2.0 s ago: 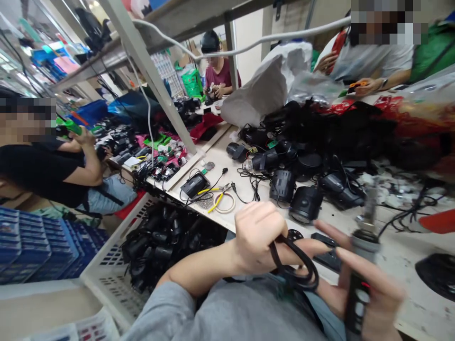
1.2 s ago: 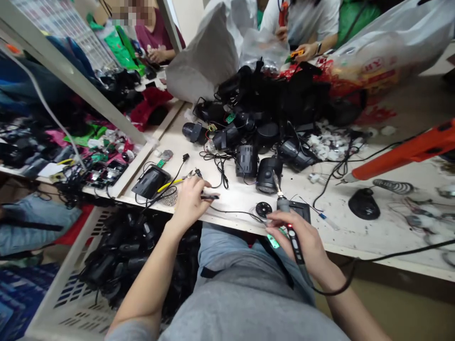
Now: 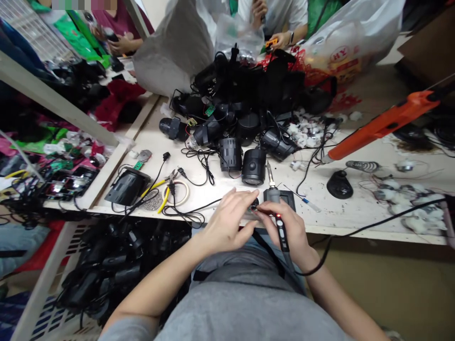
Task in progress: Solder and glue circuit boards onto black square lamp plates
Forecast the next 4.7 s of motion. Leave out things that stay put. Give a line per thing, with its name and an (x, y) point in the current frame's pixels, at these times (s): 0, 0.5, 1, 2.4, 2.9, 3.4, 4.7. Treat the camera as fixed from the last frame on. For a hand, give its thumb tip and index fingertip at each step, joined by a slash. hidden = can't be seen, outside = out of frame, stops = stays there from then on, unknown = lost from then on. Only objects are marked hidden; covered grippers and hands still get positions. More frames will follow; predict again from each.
soldering iron: (279, 223) (287, 216) (259, 208) (294, 206) (294, 206) (327, 229) (378, 234)
black power cord with green circuit board: (217, 202) (214, 207) (201, 215) (209, 215) (230, 222) (230, 218) (235, 216)
round black and white lamp board: (254, 203) (254, 203) (250, 202) (279, 203) (283, 202) stops
left hand: (252, 219)/(259, 192) (253, 213)/(255, 215) (243, 200)/(241, 204) (253, 207)/(252, 211) (280, 214)/(273, 219) (276, 206)/(268, 212) (280, 203)/(269, 207)
right hand: (263, 213)/(260, 207) (268, 208)/(269, 202) (245, 211)/(248, 193) (274, 213)/(275, 190) (291, 212)/(275, 196) (309, 223)/(315, 212) (360, 213)/(353, 206)

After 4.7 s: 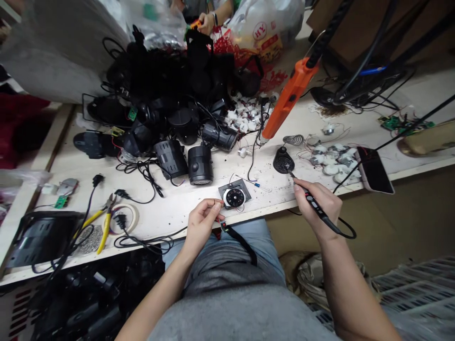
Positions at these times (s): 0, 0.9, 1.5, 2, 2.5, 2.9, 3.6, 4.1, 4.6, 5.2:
soldering iron: (313, 202) (302, 272) (270, 262) (267, 258) (266, 257) (266, 257) (327, 208) (308, 200) (319, 197) (315, 243)
left hand: (224, 202)/(221, 207) (228, 206)/(224, 215) (227, 207)/(226, 215) (226, 207)/(225, 216) (226, 207)/(225, 215) (226, 207)/(226, 215) (228, 207)/(221, 198) (229, 209)/(223, 201) (230, 211)/(224, 200) (229, 211)/(223, 194)
right hand: (297, 187)/(292, 181) (282, 247)/(273, 240) (253, 240)/(243, 237) (250, 238)/(241, 234) (250, 237)/(241, 233) (251, 237)/(242, 234) (304, 192)/(307, 185) (294, 188)/(292, 182) (296, 181)/(295, 177) (289, 229)/(293, 220)

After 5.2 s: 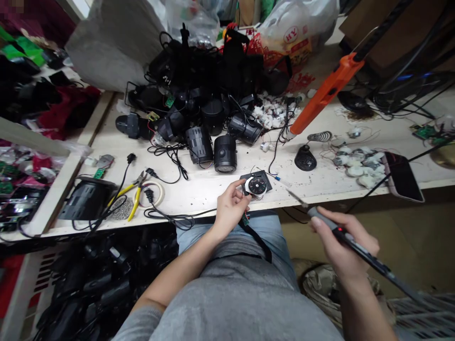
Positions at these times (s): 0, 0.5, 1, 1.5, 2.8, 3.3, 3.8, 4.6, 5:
soldering iron: (340, 231) (300, 235) (297, 233) (294, 234) (298, 244) (298, 244) (298, 242) (292, 236) (291, 234)
left hand: (251, 196)/(246, 181) (250, 197)/(247, 183) (251, 196)/(248, 184) (251, 197)/(248, 184) (249, 197)/(246, 184) (253, 200)/(245, 199) (250, 195)/(247, 191) (250, 195)/(247, 186) (251, 195)/(247, 186)
right hand: (313, 216)/(317, 210) (278, 221)/(281, 217) (274, 218)/(277, 215) (272, 219)/(274, 216) (277, 227)/(277, 222) (278, 227)/(277, 219) (277, 225)/(277, 221) (271, 219)/(272, 216) (271, 218)/(271, 213)

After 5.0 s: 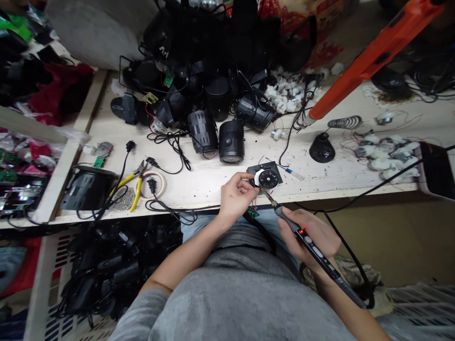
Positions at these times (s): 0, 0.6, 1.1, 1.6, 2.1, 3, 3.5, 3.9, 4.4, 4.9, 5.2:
right hand: (281, 215)/(281, 211) (280, 215)/(282, 212) (282, 219)/(283, 212) (286, 221)/(289, 216) (285, 218)/(287, 209) (282, 216)/(283, 207) (283, 216)/(282, 208) (284, 219)/(286, 215) (285, 220)/(287, 215) (285, 219)/(286, 214) (285, 218)/(286, 209)

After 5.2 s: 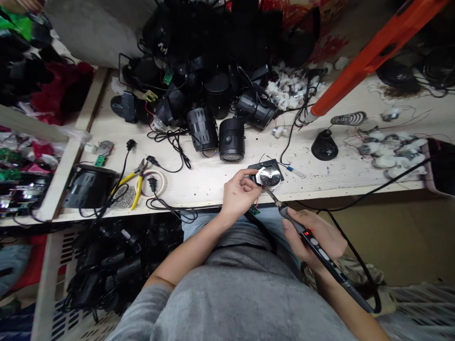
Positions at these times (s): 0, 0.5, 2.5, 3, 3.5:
soldering iron: (309, 236) (305, 235) (376, 123) stops
black power cord with green circuit board: (213, 207) (213, 206) (169, 204) (169, 204) (196, 211)

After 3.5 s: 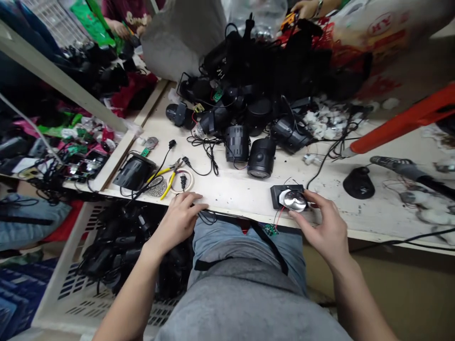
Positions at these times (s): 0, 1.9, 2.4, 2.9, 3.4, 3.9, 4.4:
black power cord with green circuit board: (208, 215) outside (34, 179) (36, 175) hidden hidden hidden
black cord with small green board and wires: (218, 95) (218, 95) (218, 95) (218, 95) (218, 95) (215, 97) (179, 94)

